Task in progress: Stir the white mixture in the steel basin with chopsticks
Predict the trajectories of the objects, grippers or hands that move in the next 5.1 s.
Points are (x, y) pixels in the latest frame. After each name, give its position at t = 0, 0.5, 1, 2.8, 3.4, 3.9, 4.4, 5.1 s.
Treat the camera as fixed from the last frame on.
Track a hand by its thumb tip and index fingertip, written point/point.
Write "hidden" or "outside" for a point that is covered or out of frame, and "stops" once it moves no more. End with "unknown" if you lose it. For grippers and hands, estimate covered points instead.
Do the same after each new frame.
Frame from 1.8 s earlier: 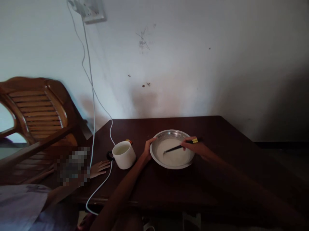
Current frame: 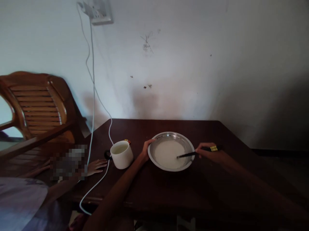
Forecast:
black chopsticks with gold bands: (198, 153) (194, 156) (193, 156) (184, 143) (183, 142) (190, 142) (198, 145) (179, 147)
right hand: (192, 148)/(195, 154) (189, 151)/(192, 156) (189, 150)/(192, 156) (184, 138)/(187, 146) (183, 140)/(186, 144) (186, 140)/(191, 145) (191, 142)/(198, 147) (177, 144)/(183, 148)

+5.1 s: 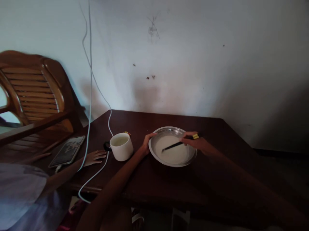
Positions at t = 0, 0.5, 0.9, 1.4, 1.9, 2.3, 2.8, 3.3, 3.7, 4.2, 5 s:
black chopsticks with gold bands: (182, 142) (182, 141) (193, 150) (192, 150) (187, 151) (198, 155) (192, 155) (184, 147) (192, 157) (183, 153) (203, 152)
right hand: (181, 139)/(186, 144) (180, 137)/(185, 142) (189, 144)/(194, 149) (189, 145)/(192, 150) (185, 147)/(187, 150) (191, 149)/(195, 152) (188, 148)/(191, 152) (183, 146)/(186, 149) (186, 151)/(189, 155) (180, 151)/(183, 154) (193, 148)/(198, 152)

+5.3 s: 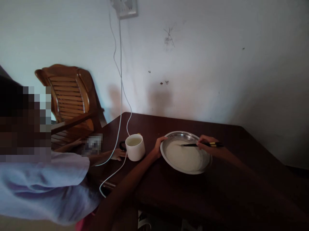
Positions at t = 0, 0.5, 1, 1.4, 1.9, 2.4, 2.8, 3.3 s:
black chopsticks with gold bands: (201, 145) (201, 143) (204, 143) (211, 147) (217, 149) (221, 152) (217, 149) (215, 149)
right hand: (198, 145)/(201, 149) (198, 143)/(201, 147) (201, 139)/(204, 145) (206, 142)/(208, 148) (210, 144)/(216, 151) (212, 146)/(218, 153) (209, 145)/(215, 152) (210, 145)/(218, 153)

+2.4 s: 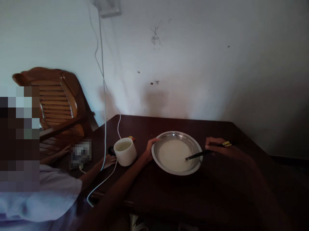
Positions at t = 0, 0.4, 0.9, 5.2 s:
black chopsticks with gold bands: (209, 151) (205, 148) (203, 149) (196, 148)
right hand: (200, 146)/(207, 153) (197, 145)/(204, 151) (198, 146)/(207, 153) (194, 145)/(193, 146)

